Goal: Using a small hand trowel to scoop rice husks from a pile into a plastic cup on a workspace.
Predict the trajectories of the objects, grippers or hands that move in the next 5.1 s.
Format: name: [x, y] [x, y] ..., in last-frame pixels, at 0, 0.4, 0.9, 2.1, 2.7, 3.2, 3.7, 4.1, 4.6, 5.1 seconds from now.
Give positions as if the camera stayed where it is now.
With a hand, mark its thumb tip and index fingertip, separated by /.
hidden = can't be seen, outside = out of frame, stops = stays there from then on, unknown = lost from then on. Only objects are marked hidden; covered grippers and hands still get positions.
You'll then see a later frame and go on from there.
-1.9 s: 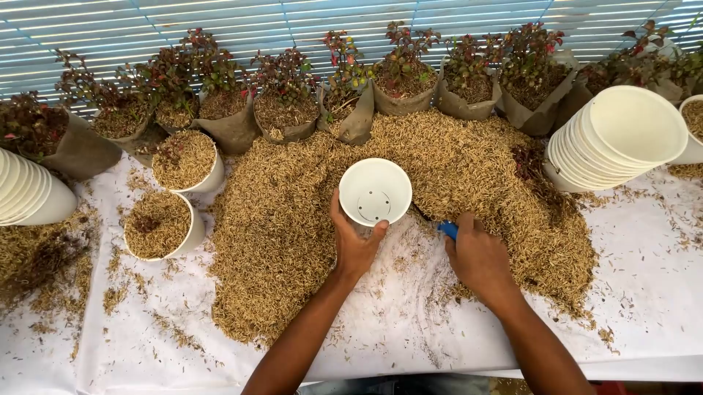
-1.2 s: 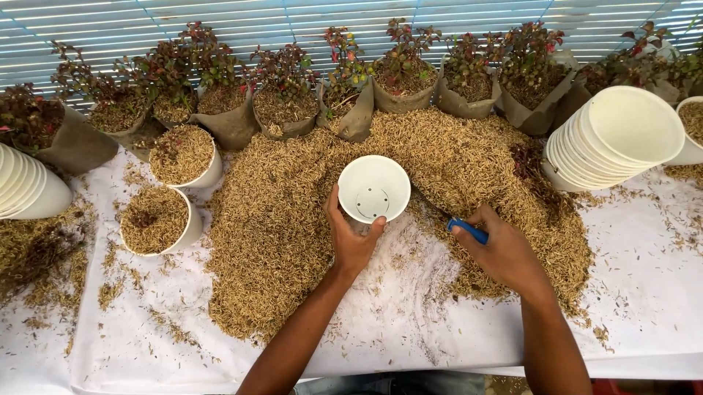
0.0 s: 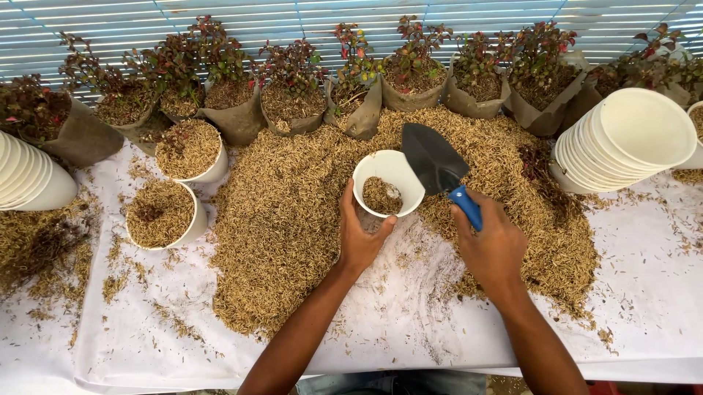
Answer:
hand trowel with black blade and blue handle: [445, 176] [474, 248] [443, 232] [455, 92] [443, 135] [412, 164] [417, 157] [420, 149] [416, 155] [417, 163]
right hand: [456, 210]/[470, 200] [489, 279]/[496, 264] [451, 251]/[455, 239] [476, 130]/[454, 113] [398, 172]/[400, 140] [405, 173]/[404, 152] [419, 169]/[417, 155] [422, 153]/[428, 165] [417, 157]/[415, 161] [428, 174]/[420, 166]

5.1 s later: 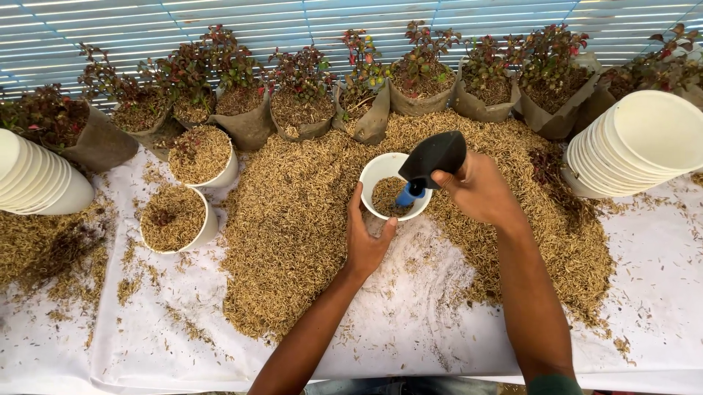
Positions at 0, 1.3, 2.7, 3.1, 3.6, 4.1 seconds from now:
hand trowel with black blade and blue handle: [425, 168] [412, 170] [429, 165] [431, 165] [438, 165] [443, 162]
left hand: [394, 223]/[357, 185] [395, 224]/[359, 186] [406, 224]/[369, 151] [399, 233]/[383, 154] stops
right hand: [436, 178]/[428, 170] [424, 181]/[411, 171] [446, 179]/[439, 175] [446, 177]/[438, 173] [450, 171]/[441, 166] [459, 168]/[447, 156]

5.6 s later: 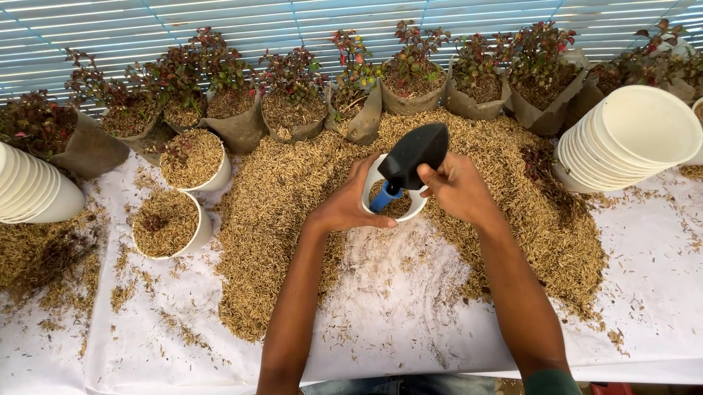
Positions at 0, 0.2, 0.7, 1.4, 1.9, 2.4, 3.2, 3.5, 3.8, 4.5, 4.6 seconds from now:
hand trowel with black blade and blue handle: [408, 166] [407, 166] [404, 166] [415, 162] [416, 165] [430, 162] [424, 158] [429, 159] [415, 167] [402, 172] [402, 170]
right hand: [427, 172]/[417, 167] [425, 169]/[414, 165] [421, 170]/[406, 171] [431, 165]/[419, 166] [432, 166]/[419, 166] [448, 166]/[435, 165] [443, 164]/[430, 162] [444, 158]/[438, 163] [434, 170]/[423, 173] [421, 178]/[404, 177] [419, 176]/[401, 175]

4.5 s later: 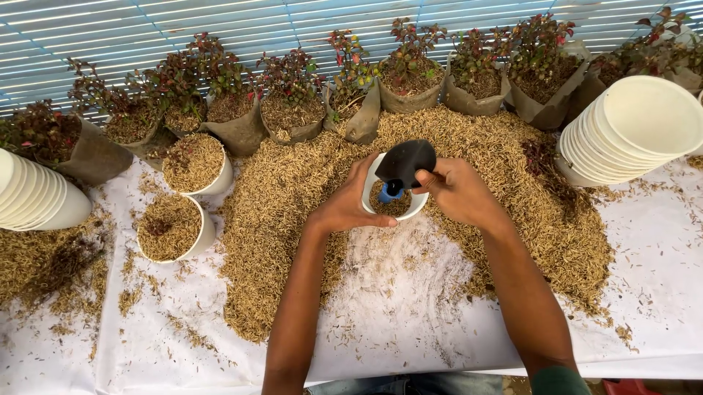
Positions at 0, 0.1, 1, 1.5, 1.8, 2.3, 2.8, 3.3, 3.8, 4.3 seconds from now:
hand trowel with black blade and blue handle: [402, 171] [402, 169] [411, 163] [404, 168] [403, 167] [410, 162] [415, 167] [478, 156] [477, 248] [453, 237]
right hand: [421, 176]/[404, 176] [419, 175]/[401, 174] [430, 163]/[418, 173] [426, 168]/[410, 175] [425, 167]/[411, 176] [409, 176]/[411, 177] [395, 178]/[384, 174] [452, 177]/[446, 156] [489, 280]/[495, 258] [458, 266]/[461, 251]

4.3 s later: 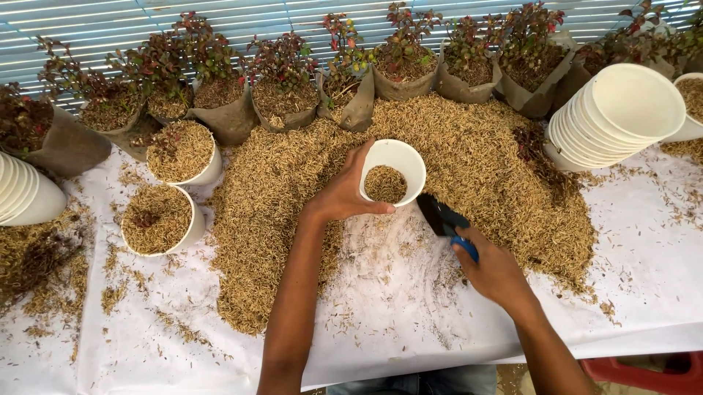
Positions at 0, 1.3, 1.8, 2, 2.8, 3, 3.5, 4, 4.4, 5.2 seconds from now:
hand trowel with black blade and blue handle: [447, 224] [476, 221] [445, 215] [462, 221] [435, 125] [455, 94] [439, 112] [425, 136] [410, 148] [410, 147]
right hand: [453, 252]/[455, 238] [490, 249]/[489, 224] [454, 227]/[452, 209] [476, 237]/[473, 217] [458, 157]/[454, 123] [472, 118]/[454, 115] [402, 153]/[401, 124] [427, 156]/[421, 143] [417, 162]/[409, 152] [418, 163]/[410, 163]

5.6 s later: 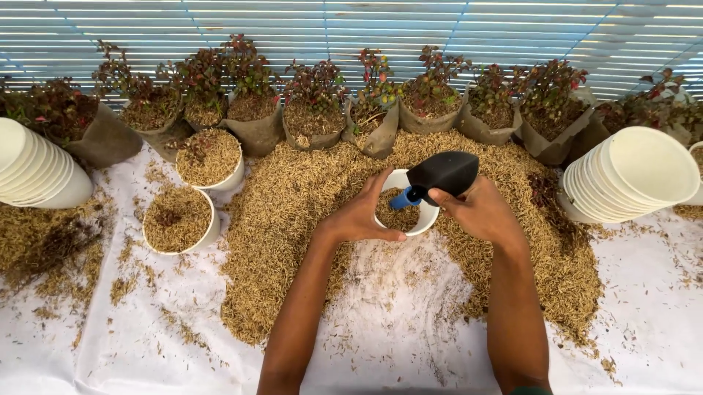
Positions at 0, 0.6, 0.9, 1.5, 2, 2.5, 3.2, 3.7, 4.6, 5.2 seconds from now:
hand trowel with black blade and blue handle: [433, 182] [438, 186] [418, 189] [420, 183] [429, 177] [431, 182] [432, 180] [432, 178] [425, 180] [426, 173]
right hand: [433, 195]/[428, 189] [454, 193]/[439, 182] [434, 195]/[419, 183] [439, 184]/[422, 181] [443, 177]/[427, 175] [450, 183]/[439, 182] [451, 183]/[441, 186] [450, 181]/[440, 187] [442, 178]/[432, 188] [445, 175]/[432, 179]

